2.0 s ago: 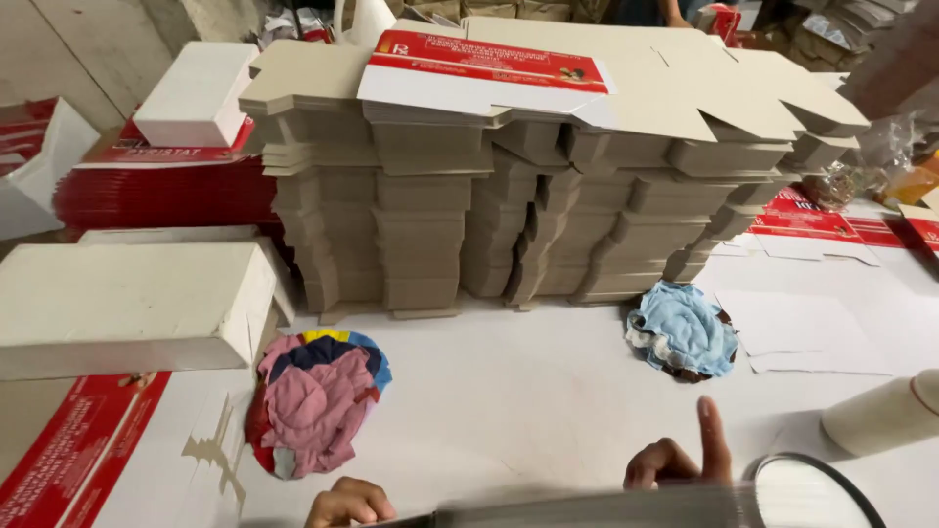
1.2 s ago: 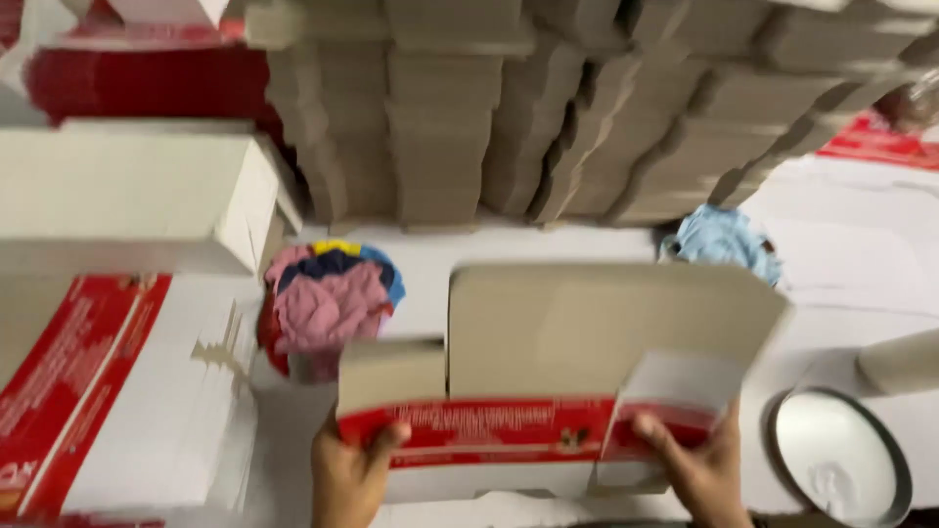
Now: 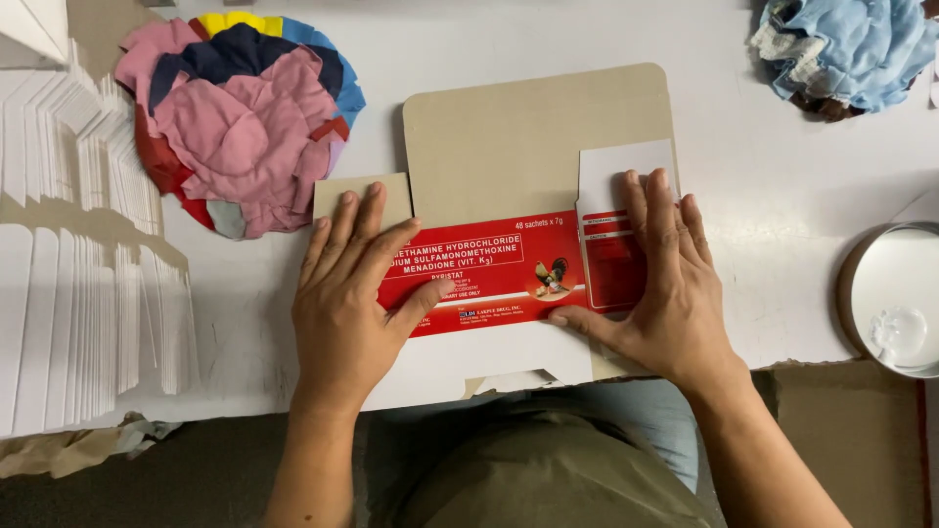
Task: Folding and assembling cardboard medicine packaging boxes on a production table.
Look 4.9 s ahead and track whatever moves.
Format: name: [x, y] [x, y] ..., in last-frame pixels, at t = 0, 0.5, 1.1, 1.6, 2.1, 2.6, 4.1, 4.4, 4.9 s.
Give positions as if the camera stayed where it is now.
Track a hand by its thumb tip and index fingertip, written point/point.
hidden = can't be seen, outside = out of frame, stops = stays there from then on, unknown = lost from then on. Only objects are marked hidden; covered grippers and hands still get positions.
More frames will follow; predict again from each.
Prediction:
red and white medicine carton: hidden hidden hidden hidden [555, 227] [528, 270] [531, 257] stops
left hand: [451, 282]/[410, 226] [455, 286]/[404, 210] [454, 295]/[423, 222] [459, 284]/[430, 207] [420, 298]/[395, 225] [283, 249]/[275, 193] [568, 256]/[554, 240] [559, 256]/[548, 239] [556, 242]/[544, 225]
right hand: [550, 324]/[667, 174] [568, 301]/[638, 187] [652, 241]/[697, 135] unknown

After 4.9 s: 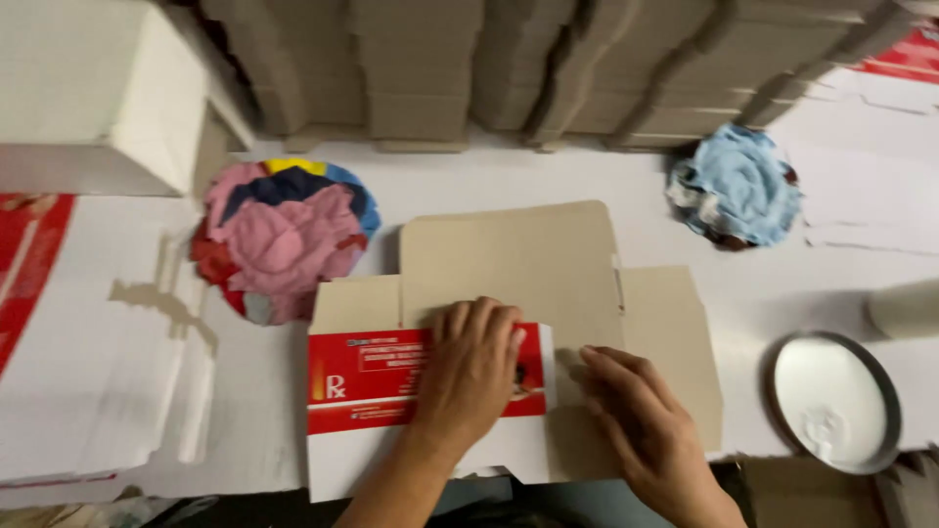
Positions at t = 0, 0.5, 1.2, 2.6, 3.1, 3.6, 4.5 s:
red and white medicine carton: [506, 349] [506, 349] [506, 349] [476, 337] [475, 336] [476, 355] [476, 355]
pink multicolored cloth pad: [285, 238] [285, 238] [285, 238] [285, 238] [285, 238] [276, 235] [445, 462]
left hand: [515, 331]/[506, 318] [514, 334]/[505, 320] [513, 333]/[504, 320] [509, 331]/[497, 325] [509, 334]/[496, 324] [314, 247]/[310, 215] [478, 457]/[502, 399]
right hand: [605, 397]/[597, 348] [556, 363]/[530, 327] [582, 437]/[538, 396] [549, 368]/[550, 311] [519, 408]/[557, 308] [551, 378]/[562, 314] [555, 375]/[558, 316]

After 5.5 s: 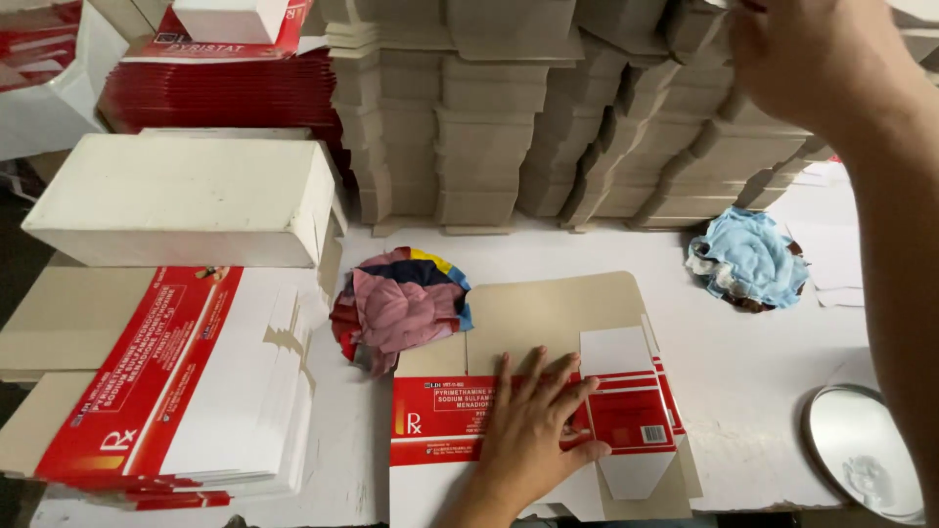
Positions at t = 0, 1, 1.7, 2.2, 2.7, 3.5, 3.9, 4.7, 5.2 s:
left hand: [609, 452]/[590, 378] [375, 362]/[374, 334] [510, 417]/[478, 355] [583, 383]/[581, 362] [577, 385]/[567, 372] [583, 383]/[573, 370] stops

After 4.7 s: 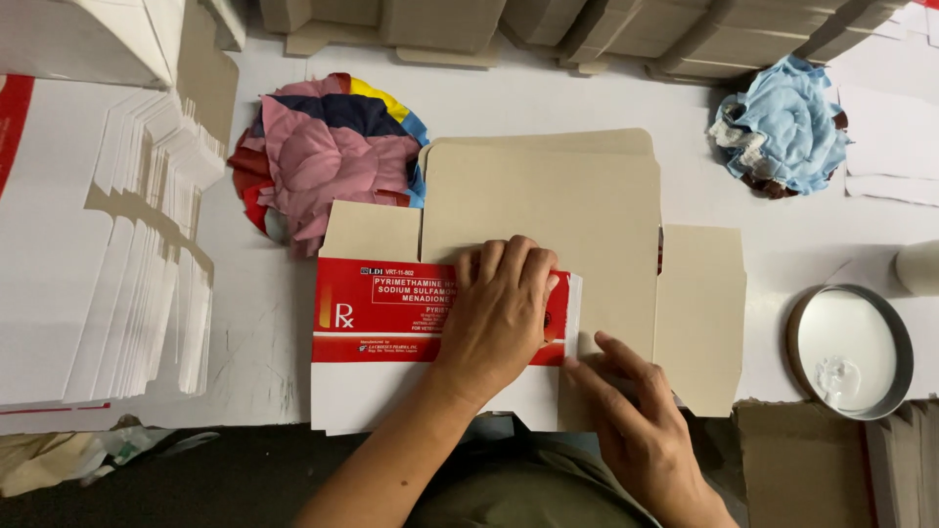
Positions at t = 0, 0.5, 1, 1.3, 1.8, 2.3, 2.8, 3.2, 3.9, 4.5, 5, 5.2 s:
red and white medicine carton: [525, 286] [525, 286] [525, 286] [525, 286] [525, 286] [515, 298] [505, 276] [497, 292] stops
left hand: [557, 281]/[550, 266] [560, 283]/[554, 266] [556, 281]/[550, 267] [553, 282]/[549, 267] [572, 286]/[567, 268] [564, 287]/[561, 272] [558, 273]/[552, 263] [556, 274]/[547, 266] [578, 345]/[572, 268] [573, 309]/[565, 284] [562, 283]/[553, 274] [554, 266]/[546, 261]
right hand: [602, 398]/[572, 362] [611, 371]/[582, 332] [611, 336]/[594, 301] [620, 331]/[617, 268] [767, 349]/[841, 296] [614, 344]/[633, 280] [573, 331]/[618, 253] [532, 392]/[613, 253] [594, 328]/[619, 262] [599, 330]/[619, 265] [594, 336]/[615, 269] [591, 338]/[613, 270]

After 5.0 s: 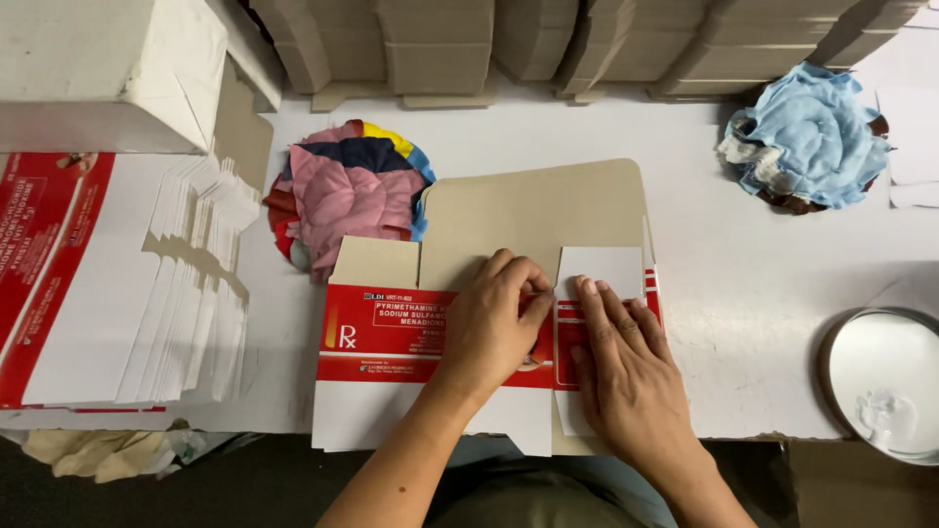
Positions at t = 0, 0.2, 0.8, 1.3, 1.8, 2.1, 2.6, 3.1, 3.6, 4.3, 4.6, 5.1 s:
red and white medicine carton: hidden hidden hidden hidden [485, 319] [498, 301] [508, 291] [510, 286] [509, 300] stops
left hand: [550, 297]/[540, 289] [542, 281]/[533, 277] [575, 391]/[572, 294] [569, 391]/[559, 294] [484, 329]/[478, 258] [339, 276]/[334, 227] [453, 328]/[425, 271] [459, 353]/[435, 283] [493, 319]/[473, 259] [547, 307]/[517, 276] [544, 307]/[514, 278] [546, 301]/[517, 271]
right hand: [582, 346]/[590, 280] [578, 348]/[586, 281] [615, 273]/[643, 160] outside [526, 429]/[528, 337] [546, 361]/[550, 288] [531, 383]/[565, 284] [528, 395]/[559, 288] [521, 395]/[556, 287] [844, 422]/outside [844, 424]/[916, 389] [820, 401]/[839, 369]

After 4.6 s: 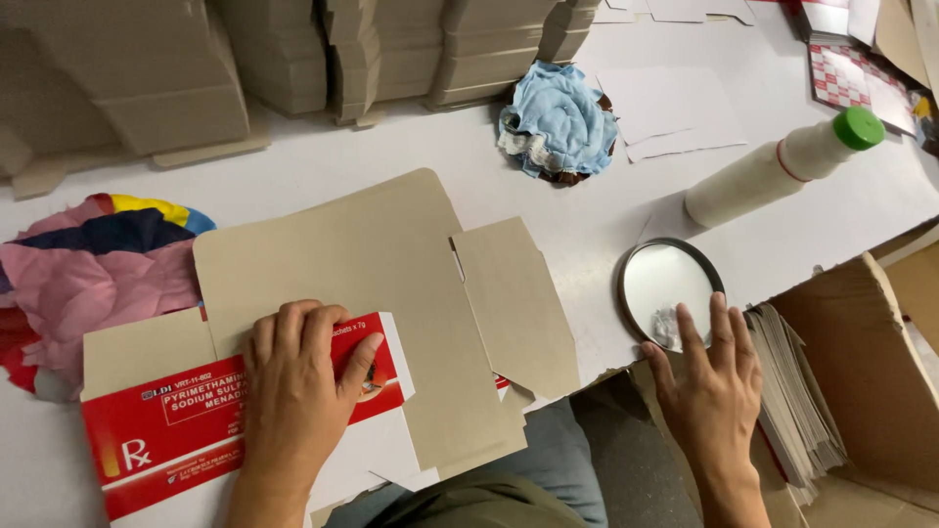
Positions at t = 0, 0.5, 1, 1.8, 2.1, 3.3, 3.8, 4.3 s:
red and white medicine carton: [340, 346] [340, 346] [340, 346] [340, 346] [340, 346] [340, 346] [321, 359] [320, 348]
left hand: [379, 340]/[341, 318] [379, 333]/[340, 310] [359, 330]/[334, 313] stops
right hand: [643, 354]/[677, 311] [619, 347]/[625, 316] [415, 351]/[372, 318] [409, 348]/[371, 316] [432, 388]/[385, 359] [515, 374]/[500, 333] [431, 364]/[435, 279] [400, 353]/[385, 289]

